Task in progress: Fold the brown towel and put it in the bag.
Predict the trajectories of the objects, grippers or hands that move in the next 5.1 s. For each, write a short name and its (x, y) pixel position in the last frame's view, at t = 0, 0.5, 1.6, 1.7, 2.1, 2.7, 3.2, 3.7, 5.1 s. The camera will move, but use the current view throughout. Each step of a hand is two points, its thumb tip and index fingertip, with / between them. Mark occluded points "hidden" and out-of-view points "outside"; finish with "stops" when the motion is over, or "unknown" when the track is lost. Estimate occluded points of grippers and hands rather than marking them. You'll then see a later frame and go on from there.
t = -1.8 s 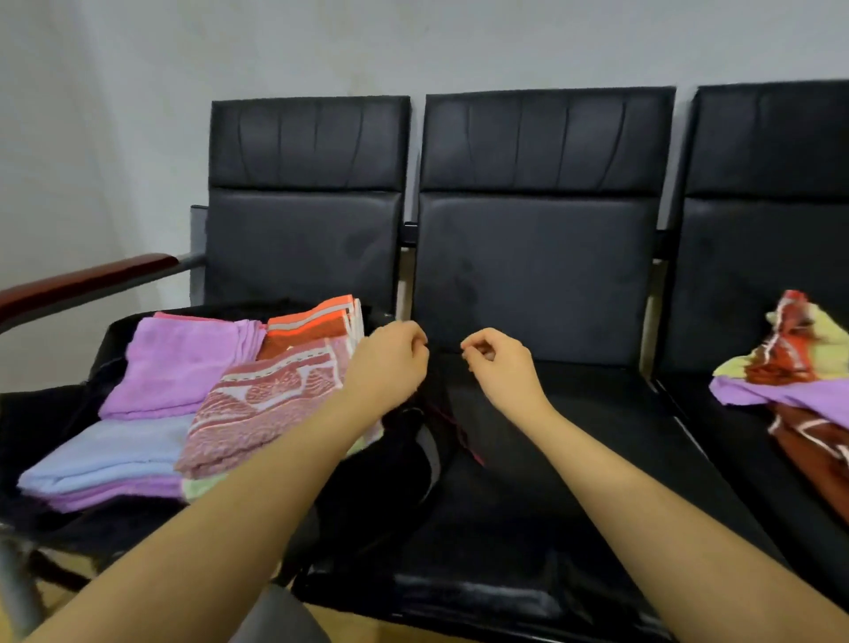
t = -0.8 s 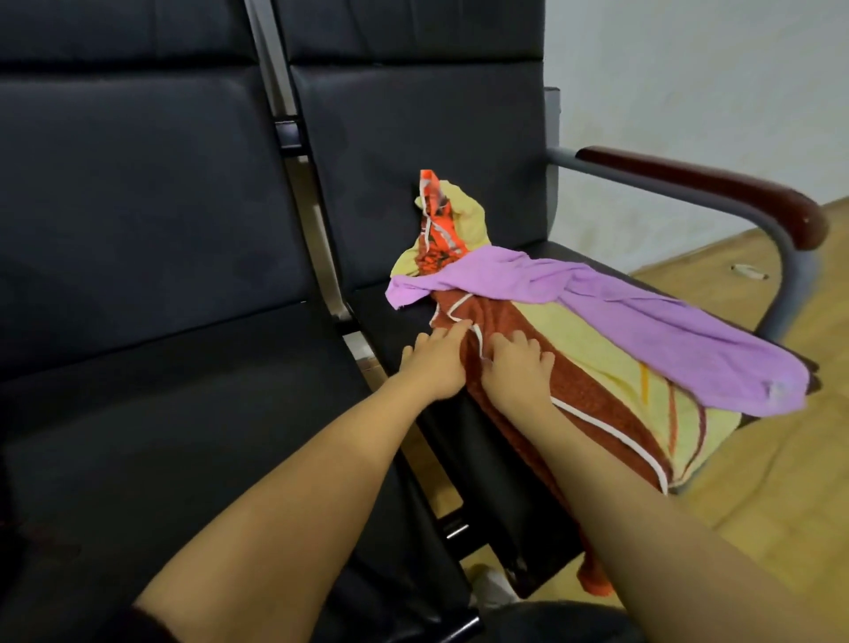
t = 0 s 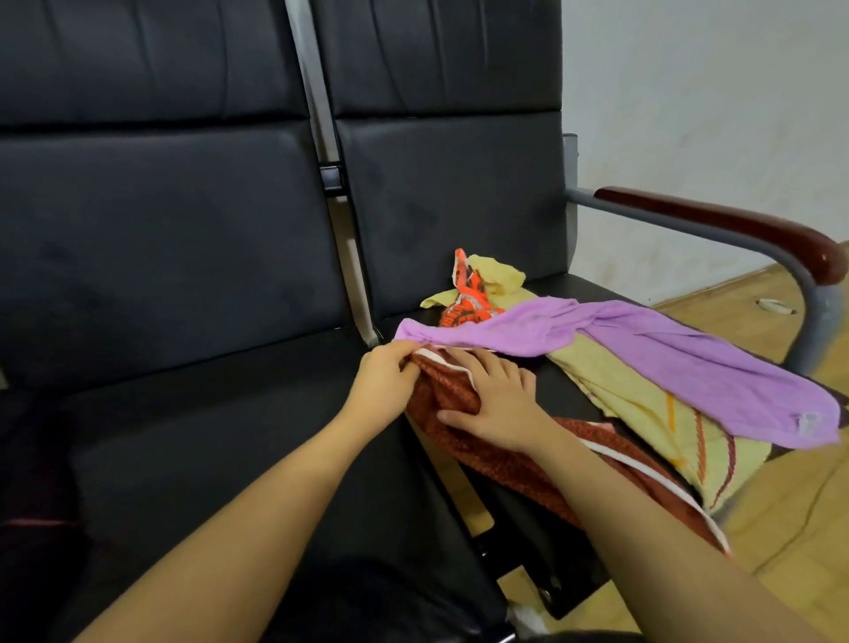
brown towel with orange trim: (464, 411) (315, 389) (225, 531) (217, 531) (76, 590) (200, 553) (197, 575) (153, 577) hidden
left hand: (412, 360)/(433, 351) (316, 330)/(337, 312) (154, 504)/(134, 433) (145, 514)/(121, 432) (163, 460)/(126, 385) (157, 503)/(123, 422) (208, 536)/(217, 503) (157, 484)/(181, 448) (163, 417)/(188, 398)
right hand: (437, 407)/(448, 350) (366, 342)/(358, 333) (275, 466)/(282, 434) (279, 459)/(278, 438) (239, 375)/(224, 365) (285, 433)/(295, 414) (291, 421)/(286, 422) (302, 372)/(303, 377) (183, 361)/(201, 411)

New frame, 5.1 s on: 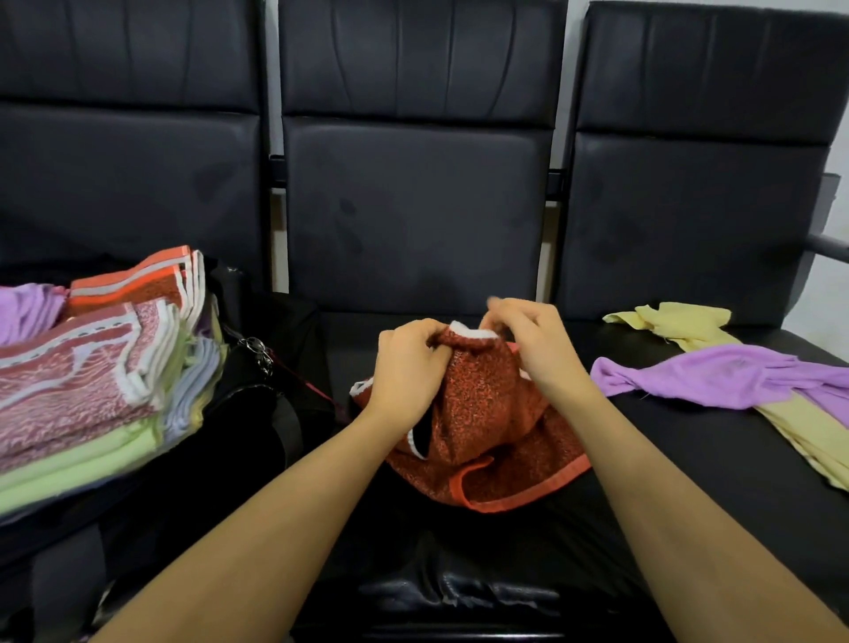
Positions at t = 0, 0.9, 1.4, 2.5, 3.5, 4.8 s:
brown towel with orange trim: (478, 411) (475, 420) (448, 386) (454, 290) (475, 255) (472, 271)
left hand: (443, 339)/(459, 331) (416, 342)/(426, 320) (350, 265)/(374, 260) (246, 109)/(268, 76) (298, 74)/(301, 58) (289, 131)/(274, 94)
right hand: (482, 300)/(481, 341) (477, 323)/(476, 333) (525, 246)/(503, 263) (727, 75)/(709, 90) (743, 50)/(710, 43) (700, 100)/(685, 111)

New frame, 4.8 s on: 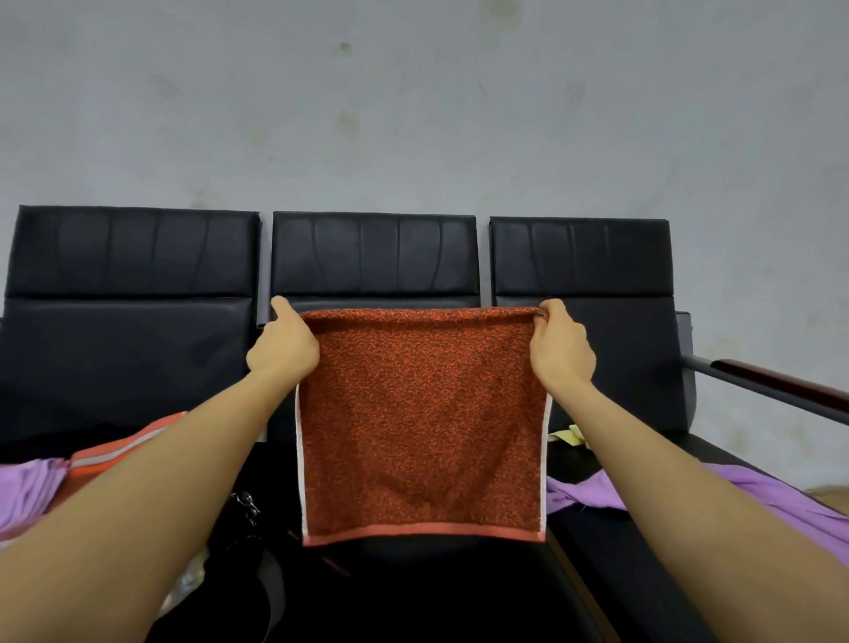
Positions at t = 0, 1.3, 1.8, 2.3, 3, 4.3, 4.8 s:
brown towel with orange trim: (422, 422) (423, 469) (433, 545) (434, 528) (434, 531) (461, 537) (464, 544)
left hand: (291, 336)/(281, 313) (304, 446)/(317, 443) (339, 525)/(332, 523) (342, 472)/(337, 472) (346, 508)/(342, 463) (453, 535)/(421, 502) (457, 545)/(425, 510)
right hand: (545, 309)/(542, 311) (534, 419)/(522, 423) (511, 494)/(511, 496) (514, 468)/(516, 471) (434, 535)/(432, 502) (497, 515)/(501, 519) (490, 512)/(524, 507)

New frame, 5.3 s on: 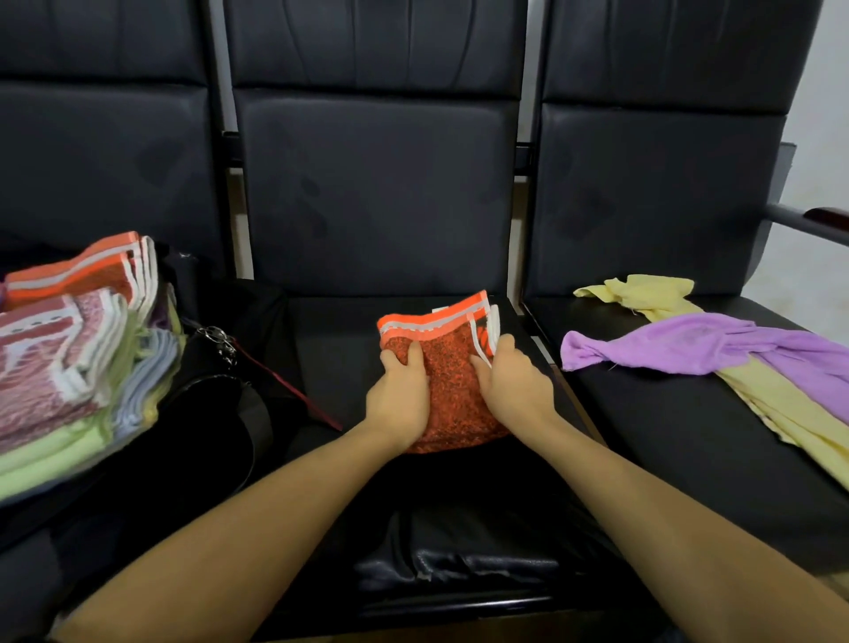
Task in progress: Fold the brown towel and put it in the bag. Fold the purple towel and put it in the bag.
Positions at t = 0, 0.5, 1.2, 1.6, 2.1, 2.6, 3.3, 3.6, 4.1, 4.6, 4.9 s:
brown towel with orange trim: (448, 378) (330, 269) (2, 274) outside outside outside stops
purple towel: (736, 346) (736, 346) (736, 346) (736, 346) (736, 346) (736, 346) (819, 367) (819, 373) (826, 382) (732, 386) (656, 385)
left hand: (420, 375)/(411, 341) (249, 261)/(247, 230) outside outside outside (46, 227)/(73, 216) (574, 326)/(582, 329) (622, 358)/(631, 327) (610, 360)/(615, 312) (522, 282)/(530, 290) (462, 275)/(468, 284)
right hand: (474, 351)/(497, 350) (330, 235)/(363, 242) outside outside outside (118, 236)/(140, 220) (617, 337)/(614, 331) (661, 371)/(682, 335) (635, 341)/(623, 336) (595, 341)/(611, 325) (565, 325)/(567, 336)

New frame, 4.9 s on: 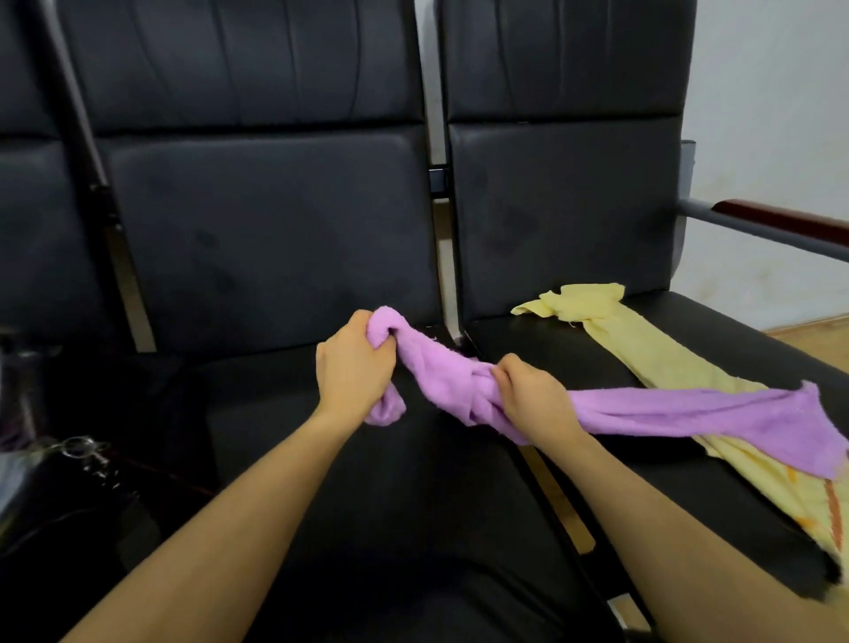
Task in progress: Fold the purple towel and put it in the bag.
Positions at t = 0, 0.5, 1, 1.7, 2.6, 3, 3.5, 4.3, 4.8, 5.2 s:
purple towel: (597, 411) (498, 437) (474, 449) (439, 475) (418, 449) (343, 444) (317, 416) (258, 461) (190, 461) (204, 450)
left hand: (375, 328)/(383, 335) (342, 412)/(316, 357) (372, 469)/(359, 418) (315, 494)/(327, 471) (321, 355)/(306, 318) (316, 361)/(328, 338) (266, 344)/(263, 361) (298, 264)/(299, 279) (239, 248)/(256, 231) (193, 253)/(221, 219)
right hand: (496, 363)/(501, 372) (409, 391)/(399, 395) (388, 456)/(399, 422) (342, 473)/(358, 474) (362, 327)/(367, 341) (358, 325)/(347, 332) (379, 326)/(386, 361) (309, 239)/(297, 243) (293, 317)/(303, 311) (318, 230)/(320, 256)

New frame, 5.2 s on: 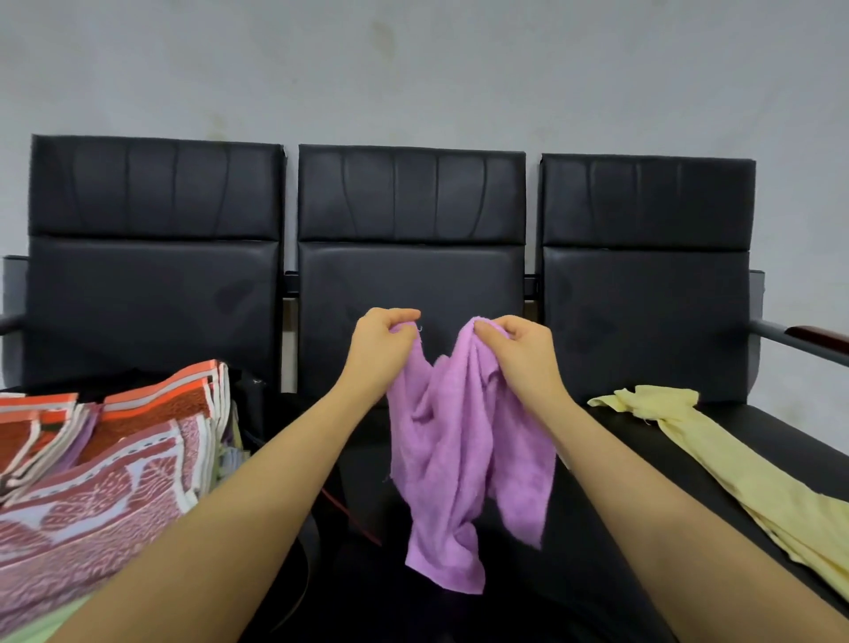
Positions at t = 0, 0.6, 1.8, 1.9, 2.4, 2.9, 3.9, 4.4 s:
purple towel: (462, 437) (443, 447) (431, 439) (430, 440) (439, 448) (458, 424) (452, 386) (451, 401)
left hand: (404, 330)/(419, 310) (441, 314)/(428, 340) (424, 284)/(446, 261) (428, 286)/(443, 260) (377, 288)/(373, 317) (331, 258)/(322, 261) (306, 264)/(318, 225) (302, 269)/(314, 270)
right hand: (480, 324)/(477, 340) (463, 344)/(471, 358) (434, 319)/(430, 310) (437, 309)/(432, 315) (508, 332)/(489, 295) (574, 267)/(563, 261) (610, 265)/(615, 231) (604, 278)/(594, 272)

